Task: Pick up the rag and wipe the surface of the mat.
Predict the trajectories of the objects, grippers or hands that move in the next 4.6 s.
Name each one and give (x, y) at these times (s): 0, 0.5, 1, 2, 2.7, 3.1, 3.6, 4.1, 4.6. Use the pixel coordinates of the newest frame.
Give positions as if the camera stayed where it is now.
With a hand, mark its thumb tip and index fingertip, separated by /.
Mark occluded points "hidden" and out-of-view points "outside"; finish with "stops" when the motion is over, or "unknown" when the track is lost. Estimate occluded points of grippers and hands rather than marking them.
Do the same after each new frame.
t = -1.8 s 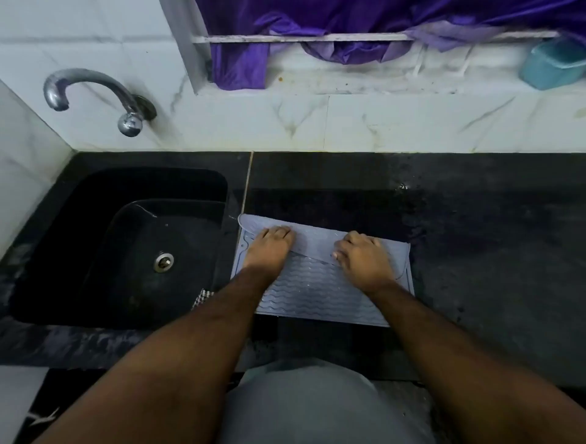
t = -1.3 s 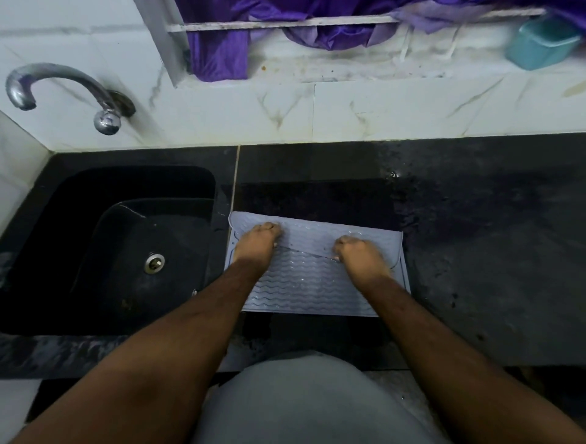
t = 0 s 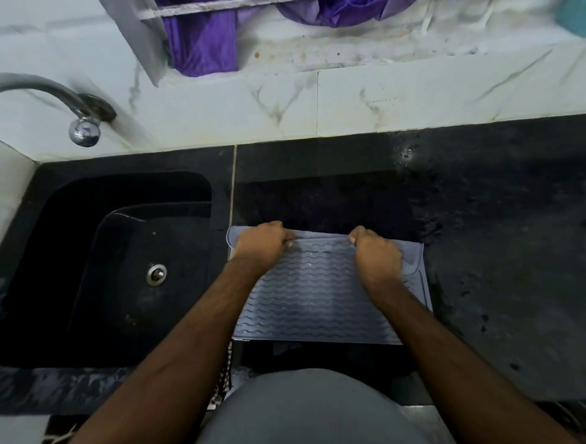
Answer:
grey-blue ribbed silicone mat: (325, 282) (327, 269) stops
black and white checkered rag: (223, 377) (223, 377) (223, 377) (155, 422) (227, 345) (244, 292) (226, 294) (259, 243) (230, 176)
left hand: (291, 239)/(295, 235) (295, 216)/(296, 212) (283, 239)/(278, 223) (220, 326)/(203, 335) (222, 241)/(235, 252) (218, 229)/(233, 238) (233, 215)/(245, 260) (247, 230)/(249, 232) (278, 255)/(256, 238)
right hand: (363, 244)/(358, 241) (367, 230)/(362, 217) (328, 250)/(324, 230) (258, 300)/(249, 280) (237, 282)/(248, 265) (239, 272)/(252, 252) (255, 254)/(248, 249) (283, 237)/(275, 239) (268, 213)/(242, 187)

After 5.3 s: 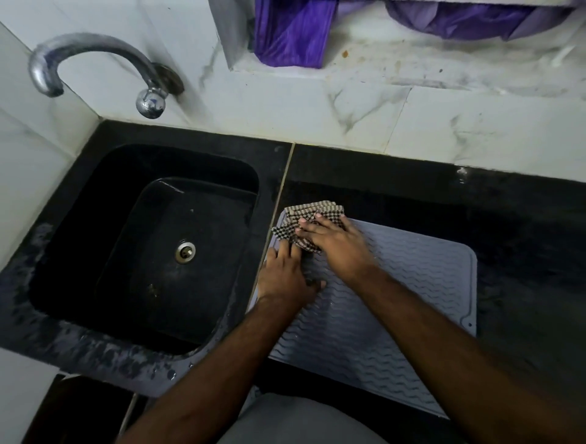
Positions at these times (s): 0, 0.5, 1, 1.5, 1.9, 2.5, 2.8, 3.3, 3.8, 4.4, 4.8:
black and white checkered rag: (309, 225) (384, 238) (445, 257) (353, 247) (258, 224) (350, 243) (452, 254) (391, 274) (298, 243) (449, 261) (370, 276)
left hand: (327, 279)/(295, 244) (326, 281)/(294, 238) (327, 280)/(298, 242) (312, 279)/(300, 250) (293, 286)/(287, 263) (292, 275)/(295, 258) (297, 273)/(300, 260) (291, 286)/(287, 247) (291, 277)/(293, 249) (286, 282)/(288, 266) (289, 285)/(304, 250)
right hand: (328, 246)/(296, 225) (392, 253)/(370, 234) (447, 281)/(434, 246) (326, 258)/(338, 234) (270, 232)/(265, 220) (369, 249)/(366, 234) (461, 260)/(465, 240) (357, 282)/(370, 251) (306, 245)/(301, 230) (457, 261)/(460, 246) (345, 287)/(349, 263)

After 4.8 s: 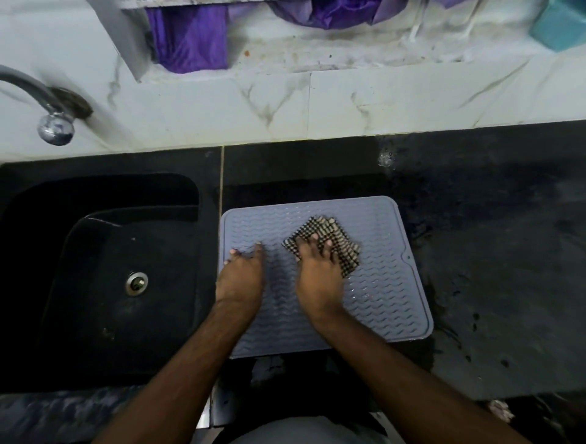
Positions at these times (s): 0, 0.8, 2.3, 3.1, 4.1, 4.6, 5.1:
black and white checkered rag: (322, 244) (405, 207) (357, 241) (343, 226) (305, 251) (344, 251) (391, 249)
left hand: (251, 276)/(257, 239) (296, 275)/(276, 231) (296, 280)/(271, 234) (298, 287)/(258, 225) (291, 286)/(264, 234) (296, 293)/(263, 236) (296, 292)/(264, 238)
right hand: (303, 261)/(301, 239) (411, 205)/(405, 201) (335, 250)/(336, 233) (366, 208)/(350, 210) (297, 283)/(283, 259) (348, 276)/(333, 258) (384, 270)/(383, 261)

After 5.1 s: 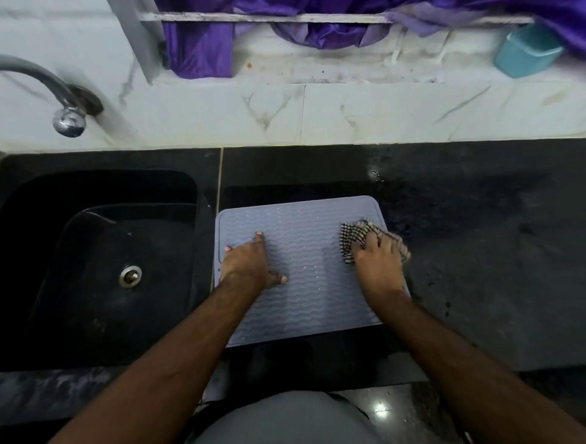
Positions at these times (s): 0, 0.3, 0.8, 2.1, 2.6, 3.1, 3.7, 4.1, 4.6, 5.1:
black and white checkered rag: (373, 242) (336, 262) (316, 252) (325, 261) (335, 255) (336, 267) (387, 275) (379, 268) (354, 263) (355, 257)
left hand: (286, 280)/(258, 230) (285, 278)/(256, 230) (293, 259)/(273, 221) (298, 244)/(296, 250) (304, 239)/(305, 248) (328, 249)/(318, 247) (329, 240)/(331, 243) (316, 320)/(309, 256) (312, 321)/(303, 249) (313, 306)/(299, 231)
right hand: (366, 260)/(366, 253) (317, 259)/(319, 257) (325, 238)/(320, 227) (347, 250)/(342, 247) (354, 238)/(343, 233) (345, 264)/(361, 243) (387, 267)/(391, 262) (363, 286)/(364, 261) (340, 270)/(342, 261) (360, 246)/(361, 240)

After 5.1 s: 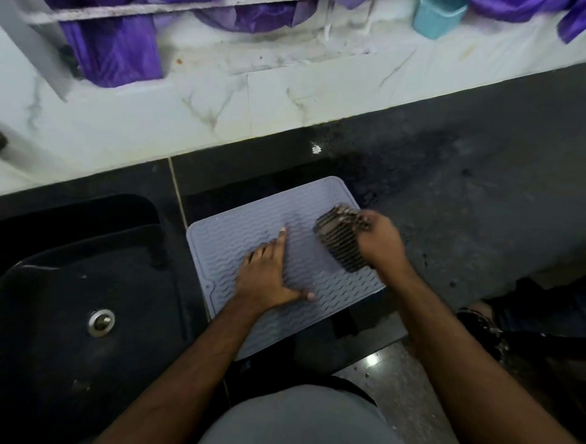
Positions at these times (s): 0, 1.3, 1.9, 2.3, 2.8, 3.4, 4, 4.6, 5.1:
black and white checkered rag: (342, 237) (339, 186) (283, 229) (286, 226) (281, 226) (280, 218) (217, 253) (237, 254) (292, 213)
left hand: (316, 294)/(281, 226) (282, 288)/(246, 230) (272, 288)/(243, 233) (278, 294)/(243, 232) (279, 292)/(243, 233) (256, 260)/(223, 227) (241, 300)/(217, 249) (242, 297)/(208, 239) (244, 299)/(200, 237)
right hand: (345, 226)/(343, 219) (339, 194)/(340, 177) (261, 249)/(273, 221) (278, 246)/(283, 217) (280, 233)/(278, 228) (277, 210)/(276, 205) (205, 255)/(225, 236) (243, 252)/(251, 240) (308, 221)/(305, 204)

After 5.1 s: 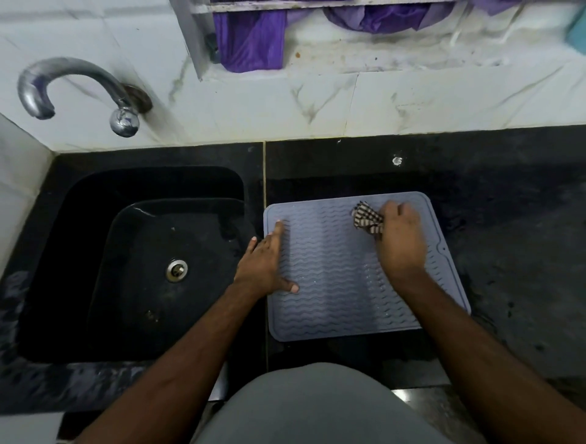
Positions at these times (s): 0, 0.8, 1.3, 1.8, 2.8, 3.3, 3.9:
black and white checkered rag: (369, 219) (351, 251) (304, 263) (380, 255) (316, 252) (289, 250) (290, 252)
left hand: (301, 288)/(277, 219) (302, 289)/(272, 219) (303, 285)/(272, 219) (302, 288)/(277, 221) (303, 287)/(276, 218) (283, 290)/(257, 214) (281, 290)/(256, 216)
right hand: (384, 231)/(385, 213) (351, 258)/(338, 251) (304, 281)/(285, 268) (382, 270)/(367, 261) (299, 275)/(306, 243) (282, 270)/(268, 242) (285, 270)/(271, 245)

